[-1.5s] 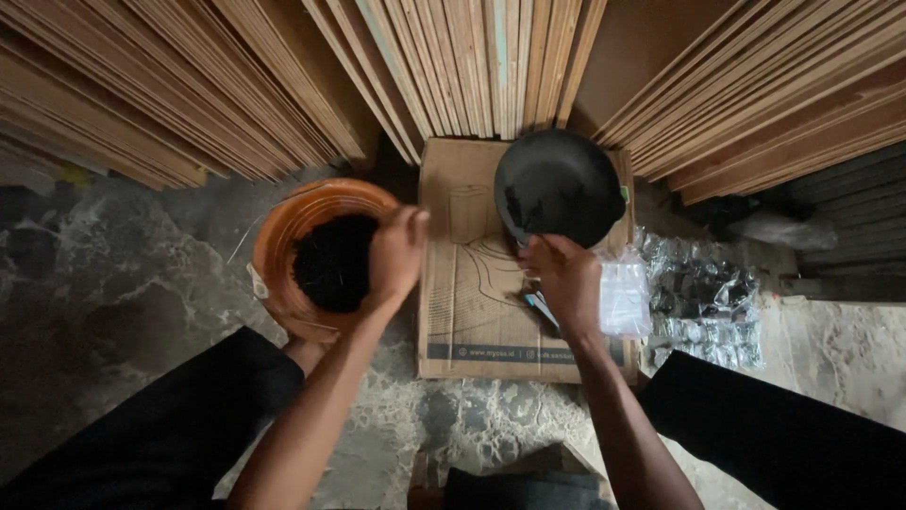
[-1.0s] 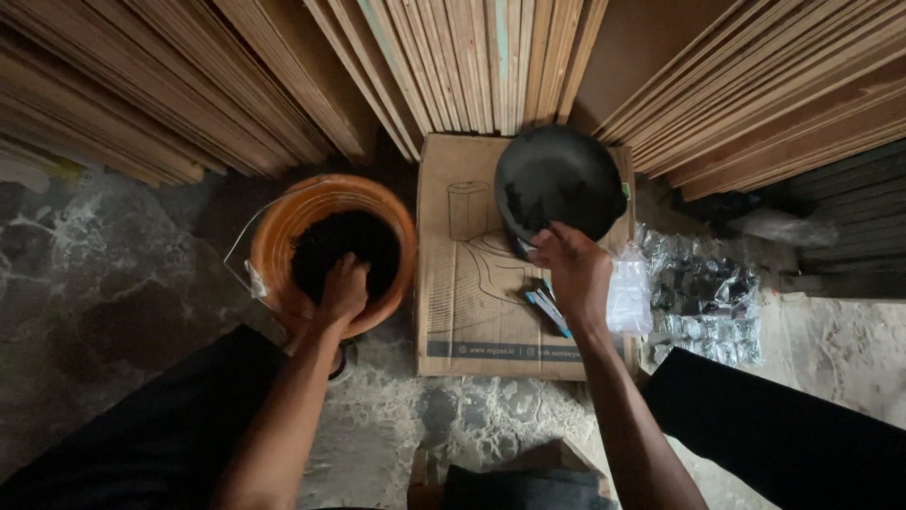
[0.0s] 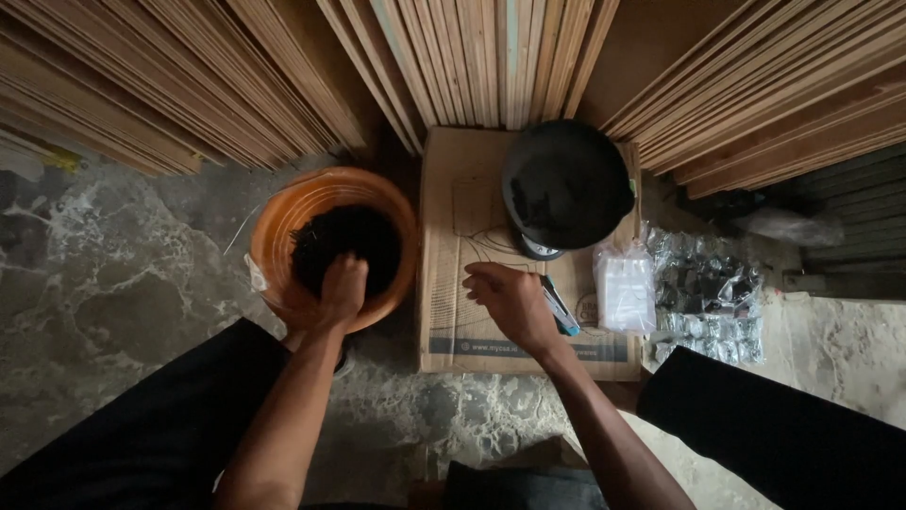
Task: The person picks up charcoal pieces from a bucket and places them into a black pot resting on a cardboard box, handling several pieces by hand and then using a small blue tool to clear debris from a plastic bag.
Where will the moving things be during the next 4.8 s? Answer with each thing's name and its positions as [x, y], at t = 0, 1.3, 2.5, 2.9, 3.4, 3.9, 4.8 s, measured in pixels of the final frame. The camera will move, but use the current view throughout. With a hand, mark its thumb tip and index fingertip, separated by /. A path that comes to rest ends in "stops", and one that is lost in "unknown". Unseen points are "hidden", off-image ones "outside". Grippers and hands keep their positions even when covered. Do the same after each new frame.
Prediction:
left hand: [363, 267]/[360, 270] [375, 256]/[373, 248] [426, 226]/[428, 216] [375, 263]/[375, 251] [383, 260]/[376, 245] [379, 274]/[376, 258] [378, 274]/[381, 260]
right hand: [471, 281]/[463, 269] [477, 285]/[467, 272] [566, 225]/[558, 220] [575, 221]/[571, 213] [483, 267]/[476, 252] [464, 286]/[452, 272] [468, 285]/[455, 270]

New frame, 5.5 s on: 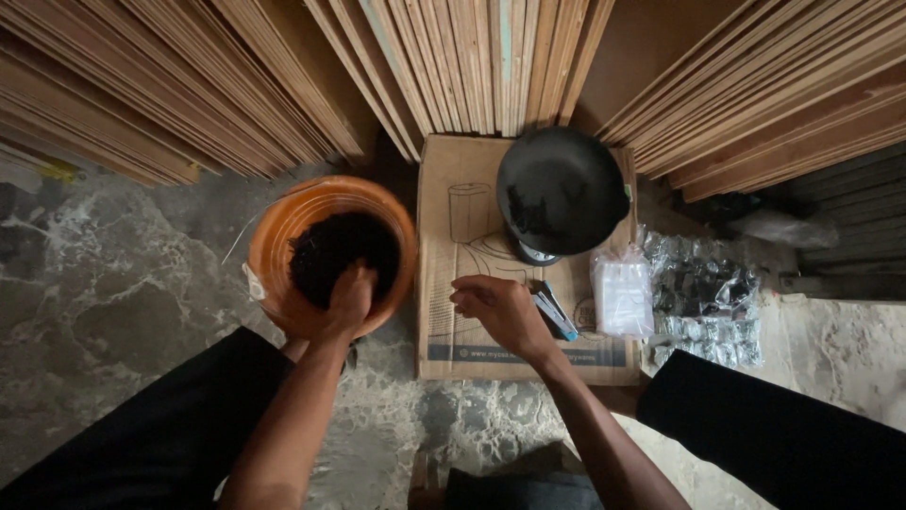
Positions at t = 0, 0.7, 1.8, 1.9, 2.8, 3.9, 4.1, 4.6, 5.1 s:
left hand: [373, 273]/[368, 273] [367, 287]/[360, 294] [499, 266]/[507, 259] [510, 268]/[520, 263] [358, 285]/[358, 276] [355, 287]/[353, 285] [354, 278]/[355, 278] [356, 273]/[348, 260] [410, 227]/[414, 237]
right hand: [461, 300]/[450, 289] [465, 300]/[453, 286] [507, 248]/[491, 234] [515, 246]/[503, 239] [548, 230]/[543, 224] [467, 291]/[453, 274] stops

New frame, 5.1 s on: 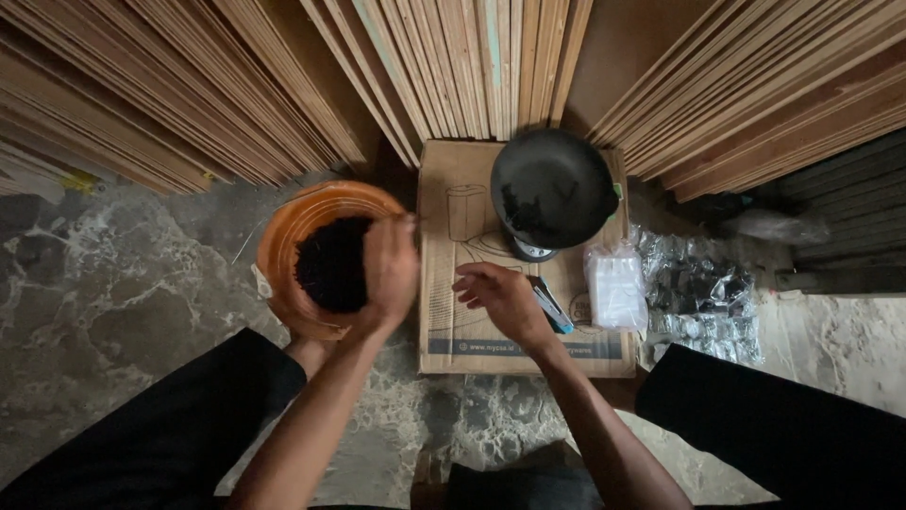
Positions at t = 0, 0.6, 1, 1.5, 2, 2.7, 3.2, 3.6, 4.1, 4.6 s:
left hand: [410, 226]/[414, 236] [492, 252]/[508, 244] [495, 253]/[507, 242] [388, 261]/[383, 256] [362, 293]/[361, 290] [360, 289]/[362, 293] [377, 245]/[373, 235] [447, 222]/[454, 218] [509, 250]/[516, 246] [399, 232]/[398, 232]
right hand: [469, 282]/[454, 272] [533, 236]/[528, 229] [513, 236]/[512, 228] [547, 234]/[552, 220] [466, 280]/[458, 263] [470, 287]/[455, 272] [470, 283]/[457, 269] [479, 258]/[468, 247] [514, 240]/[500, 234] [558, 224]/[545, 223]

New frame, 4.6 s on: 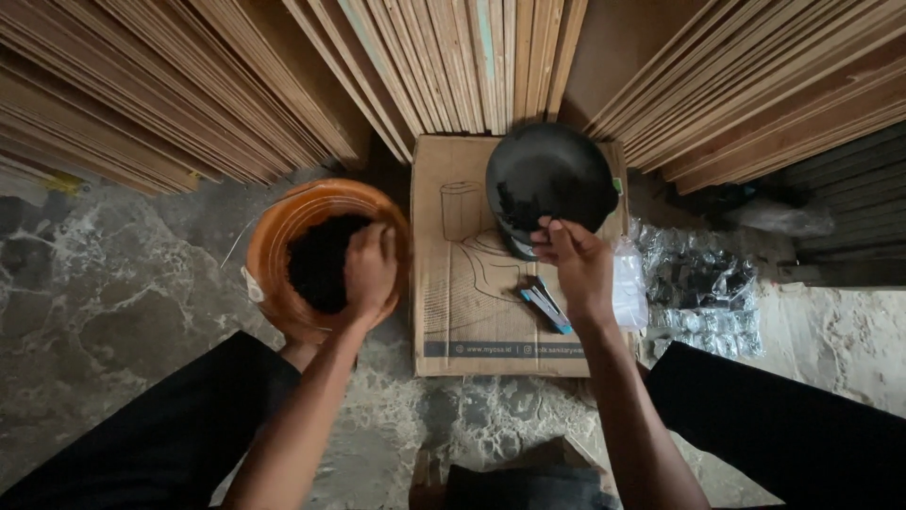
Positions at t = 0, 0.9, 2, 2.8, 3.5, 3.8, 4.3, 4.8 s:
left hand: [391, 232]/[390, 232] [357, 296]/[351, 289] [364, 278]/[360, 289] [361, 248]/[361, 238] [462, 233]/[457, 216] [371, 275]/[374, 274] [355, 290]/[356, 296] [352, 290]/[350, 295]
right hand: [556, 225]/[542, 223] [490, 267]/[477, 253] [463, 291]/[447, 284] [467, 295]/[451, 283] [543, 231]/[532, 223] [530, 250]/[524, 231] [465, 292]/[452, 285] [468, 295]/[456, 286]

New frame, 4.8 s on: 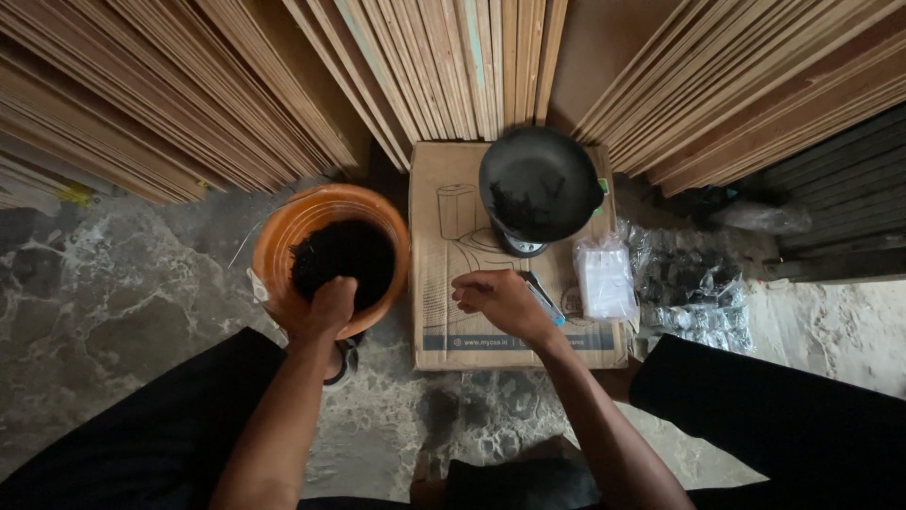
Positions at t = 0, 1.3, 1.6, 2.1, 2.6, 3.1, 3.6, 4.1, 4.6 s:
small clear plastic bag: hidden hidden hidden hidden [611, 289] [618, 286] [587, 274] [548, 290] [536, 294]
left hand: [351, 299]/[349, 304] [504, 264]/[508, 249] [521, 277]/[530, 264] [610, 321]/[603, 313] [598, 317]/[594, 286] [598, 316]/[594, 283] [556, 290]/[562, 273] [543, 295]/[551, 291] [531, 281]/[549, 260]
right hand: [461, 293]/[450, 286] [524, 239]/[515, 236] [551, 231]/[546, 227] [621, 297]/[621, 292] [606, 300]/[610, 282] [633, 263]/[631, 272] [605, 257]/[596, 264] [555, 285]/[551, 277] [547, 286]/[538, 288]

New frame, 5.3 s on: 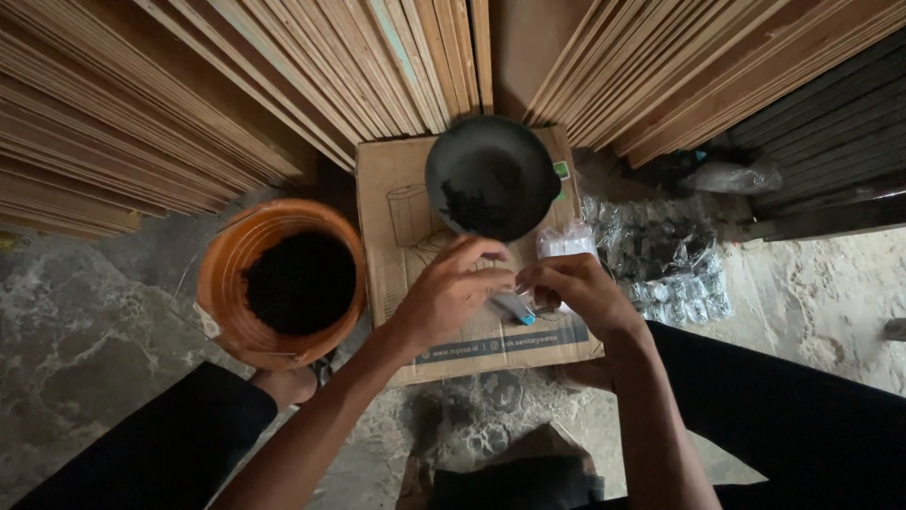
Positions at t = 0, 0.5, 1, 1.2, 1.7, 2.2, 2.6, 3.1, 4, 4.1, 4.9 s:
small clear plastic bag: [511, 295] [510, 290] [502, 294] [491, 295] [490, 306] [488, 309] [489, 288] stops
left hand: [504, 287]/[519, 282] [498, 293]/[512, 294] [506, 296]/[496, 295] [487, 308]/[486, 285] [478, 321]/[483, 290] [479, 312]/[474, 299] [486, 276]/[487, 278] [486, 265]/[484, 271] [476, 287]/[481, 283] [469, 287]/[475, 279] [485, 289]/[494, 271]
right hand: [525, 274]/[519, 288] [521, 279]/[517, 279] [507, 288]/[512, 284] [494, 298]/[500, 298] [485, 304]/[495, 303] [505, 299]/[508, 306] [500, 284]/[497, 287] [501, 270]/[497, 272] [492, 280]/[510, 271] [494, 282]/[511, 273] [500, 282]/[491, 283]

